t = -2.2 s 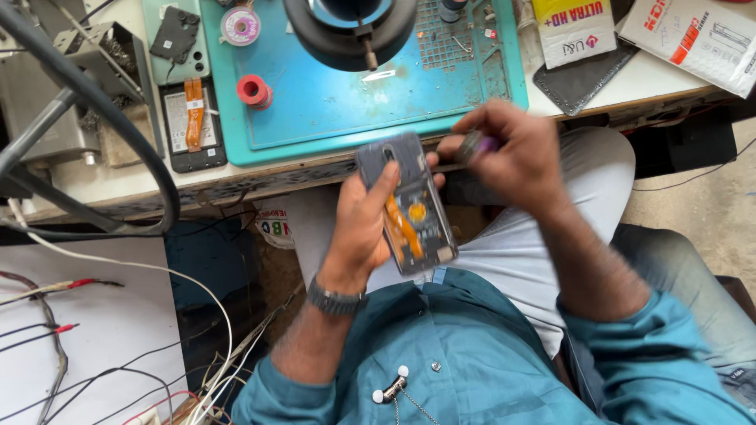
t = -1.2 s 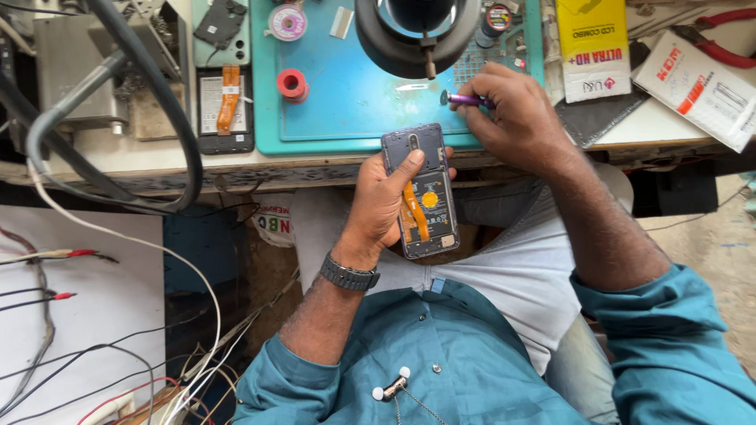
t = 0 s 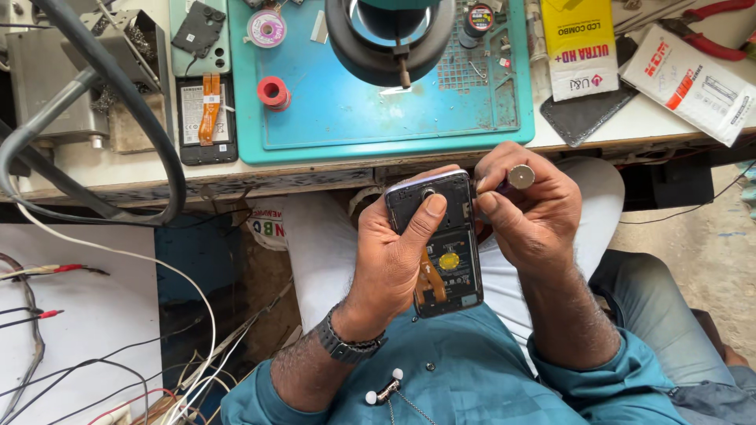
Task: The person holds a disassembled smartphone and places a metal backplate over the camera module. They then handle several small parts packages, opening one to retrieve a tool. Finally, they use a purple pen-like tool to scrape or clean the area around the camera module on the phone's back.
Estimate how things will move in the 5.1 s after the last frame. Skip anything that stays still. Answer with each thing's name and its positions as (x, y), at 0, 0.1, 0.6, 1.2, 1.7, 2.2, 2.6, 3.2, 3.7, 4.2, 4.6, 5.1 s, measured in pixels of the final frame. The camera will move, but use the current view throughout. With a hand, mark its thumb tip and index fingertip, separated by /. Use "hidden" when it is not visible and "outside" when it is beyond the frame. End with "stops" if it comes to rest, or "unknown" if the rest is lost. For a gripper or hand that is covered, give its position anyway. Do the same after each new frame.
opened smartphone with yellow battery sticker: (435, 242) (441, 247) (446, 251) (446, 255) (452, 251) (444, 248) (433, 205) (434, 202) (434, 202) (450, 195) stops
purple precision screwdriver: (509, 183) (511, 181) (506, 185) (503, 186) (523, 186) (505, 138) (539, 85) (496, 95) (481, 106) (478, 99) (472, 108) (475, 107)
left hand: (439, 199)/(452, 173) (444, 202)/(456, 174) (459, 225)/(461, 189) (460, 223)/(466, 204) (470, 234)/(465, 187) (454, 207)/(464, 190) (430, 155)/(446, 149) (421, 167)/(441, 156) (426, 160)/(448, 159) (443, 144)/(454, 140) (442, 150)/(452, 147) (443, 151)/(453, 146)
right hand: (485, 198)/(486, 188) (487, 194)/(488, 186) (481, 196)/(491, 184) (469, 196)/(476, 188) (476, 202)/(489, 187) (476, 181)/(478, 158) (525, 98)/(527, 71) (475, 107)/(528, 72) (465, 116)/(515, 84) (458, 113)/(503, 75) (452, 121)/(496, 79) (457, 116)/(505, 80)

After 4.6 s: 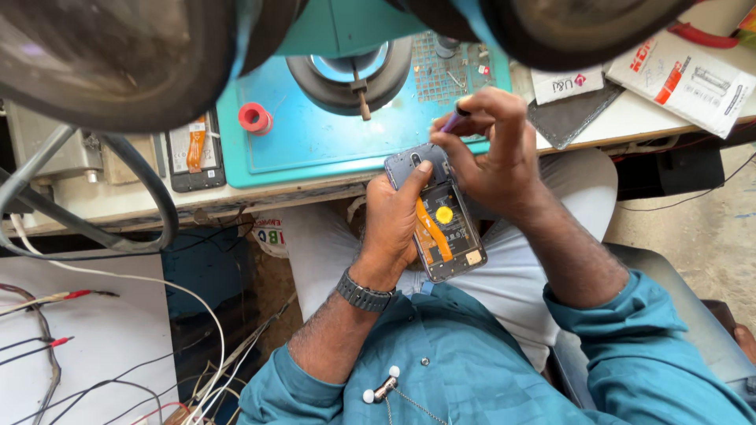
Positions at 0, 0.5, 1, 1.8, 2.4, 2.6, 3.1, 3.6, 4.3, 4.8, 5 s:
opened smartphone with yellow battery sticker: (436, 213) (435, 212) (435, 211) (433, 214) (397, 297) (396, 307) (412, 253) (434, 250) (444, 273) (430, 262) (437, 227)
purple precision screwdriver: (450, 124) (453, 123) (453, 123) (448, 126) (427, 98) (417, 97) (459, 158) (464, 191) (480, 207) (455, 181) (505, 120)
left hand: (427, 163)/(438, 159) (427, 164)/(438, 159) (427, 165)/(438, 159) (424, 166)/(438, 158) (366, 241)/(406, 243) (382, 269)/(404, 254) (403, 218)/(421, 203) (434, 213)/(435, 193) (447, 238)/(449, 224) (425, 218)/(444, 205) (430, 180)/(456, 175)
right hand: (432, 137)/(470, 96) (437, 131)/(479, 96) (437, 133)/(475, 98) (443, 129)/(474, 98) (419, 99)/(422, 93) (416, 96)/(423, 94) (440, 159)/(443, 156) (447, 190)/(445, 179) (459, 221)/(459, 210) (442, 199)/(448, 177) (497, 134)/(486, 116)

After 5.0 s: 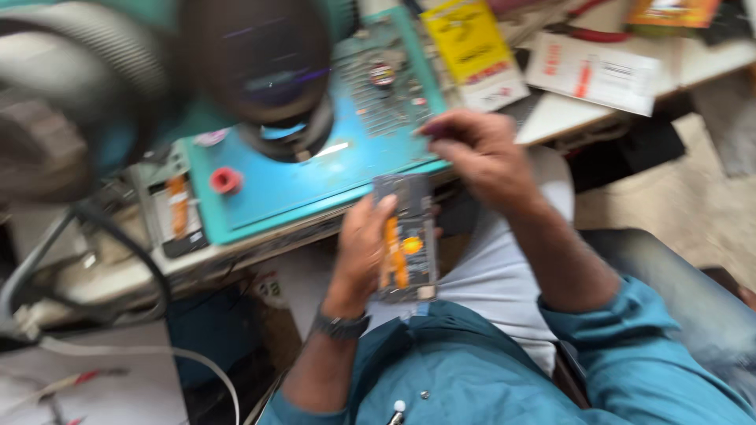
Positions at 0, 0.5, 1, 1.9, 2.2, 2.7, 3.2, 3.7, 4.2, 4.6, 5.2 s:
opened smartphone with yellow battery sticker: (405, 238) (425, 220) (425, 221) (425, 222) (425, 221) (427, 221) (398, 246) (354, 254) (354, 253) (360, 252) (382, 232)
purple precision screwdriver: (439, 131) (438, 137) (425, 145) (401, 146) (403, 148) (398, 152) (419, 120) (400, 142) (379, 154) (391, 135) (423, 181)
left hand: (389, 197)/(413, 188) (401, 179)/(424, 177) (400, 180)/(422, 179) (400, 180)/(422, 180) (400, 180)/(422, 182) (401, 181)/(421, 180) (385, 217)/(399, 202) (338, 227)/(349, 207) (346, 230)/(350, 206) (359, 226)/(355, 204) (381, 209)/(373, 196)
right hand: (436, 145)/(423, 131) (424, 149)/(460, 118) (414, 158)/(443, 135) (393, 163)/(417, 126) (397, 157)/(419, 124) (398, 162)/(408, 130) (407, 134)/(402, 113) (390, 151)/(393, 142) (394, 144)/(394, 143) (391, 147)/(396, 141) (403, 202)/(402, 194)

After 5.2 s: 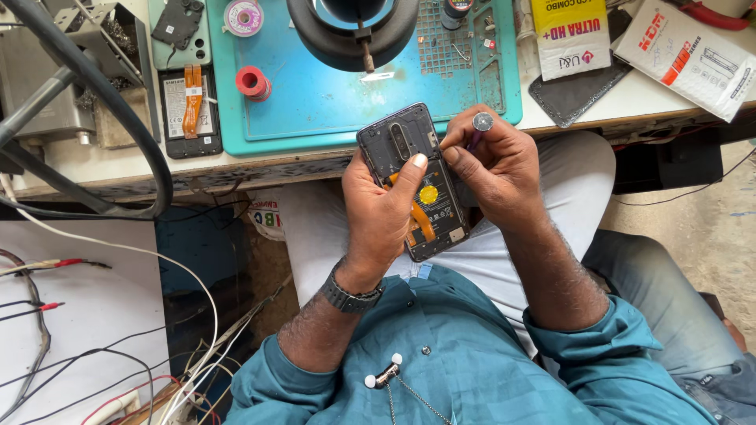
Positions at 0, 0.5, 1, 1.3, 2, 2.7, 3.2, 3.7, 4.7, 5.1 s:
opened smartphone with yellow battery sticker: (413, 183) (415, 182) (431, 185) (434, 185) (442, 170) (442, 160) (442, 159) (442, 161) (433, 164) (433, 165)
purple precision screwdriver: (475, 137) (463, 154) (487, 137) (487, 134) (497, 99) (514, 91) (509, 98) (492, 96) (482, 108) (480, 113)
left hand: (420, 158)/(414, 141) (424, 158)/(413, 141) (440, 163)/(430, 146) (444, 163)/(434, 145) (442, 136)/(438, 115) (444, 127)/(434, 109) (445, 127)/(435, 111) (445, 128)/(433, 108) (438, 135)/(432, 109) (438, 135)/(431, 111)
right hand: (446, 155)/(448, 146) (440, 153)/(446, 147) (454, 159)/(457, 148) (457, 157)/(460, 146) (487, 120)/(486, 95) (509, 94)/(560, 63) (489, 104)/(544, 77) (474, 112)/(528, 82) (464, 126)/(508, 91) (460, 128)/(503, 91)

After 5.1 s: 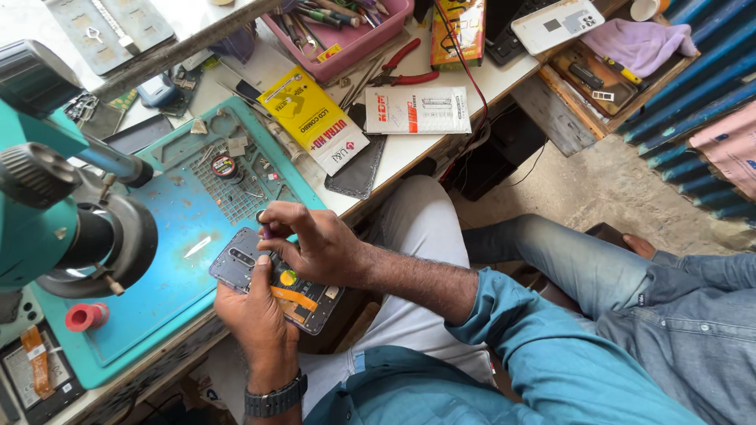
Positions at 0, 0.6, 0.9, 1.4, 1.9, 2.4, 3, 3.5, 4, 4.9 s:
opened smartphone with yellow battery sticker: (276, 280) (276, 281) (278, 281) (281, 320) (294, 408) (292, 407) (278, 400) (257, 367) (312, 320) (217, 297)
purple precision screwdriver: (266, 233) (268, 232) (266, 227) (303, 164) (242, 236) (231, 241) (192, 251) (210, 237) (300, 238) (290, 261)
left hand: (264, 256)/(249, 241) (263, 257)/(249, 244) (263, 257)/(249, 243) (244, 305)/(258, 281) (253, 391)/(278, 363) (262, 394)/(276, 368) (254, 389)/(257, 364) (232, 353)/(245, 316) (307, 325)/(327, 270) (272, 299)/(222, 290)
right hand: (264, 248)/(265, 213) (263, 252)/(263, 213) (269, 245)/(265, 210) (294, 194)/(288, 163) (238, 248)/(233, 240) (226, 246)/(226, 242) (193, 252)/(198, 250) (216, 246)/(198, 233) (294, 249)/(285, 249) (272, 275)/(273, 269)

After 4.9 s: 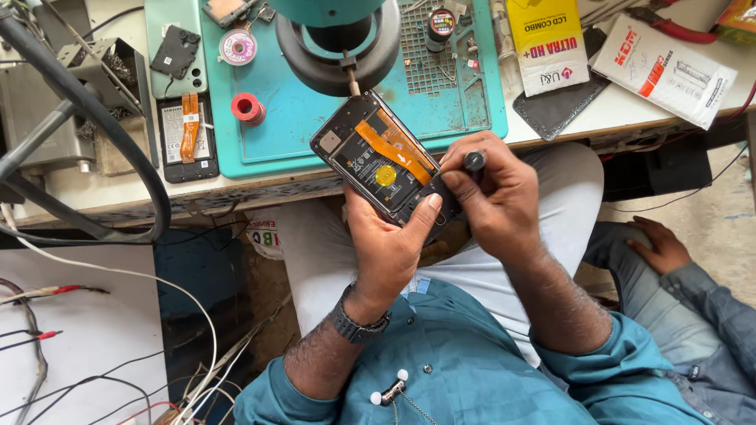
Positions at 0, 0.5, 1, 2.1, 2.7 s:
opened smartphone with yellow battery sticker: (385, 166) (385, 172) (388, 200) (349, 136) (350, 133)
purple precision screwdriver: (475, 170) (458, 187) (468, 189) (458, 77) (433, 89)
left hand: (435, 197)/(391, 162) (435, 204)/(389, 173) (426, 230)/(390, 197) (379, 141)/(334, 118) (382, 138)/(336, 116)
right hand: (448, 174)/(452, 169) (447, 181)/(446, 174) (435, 206)/(441, 194) (447, 78)/(480, 39) (420, 97)/(462, 62)

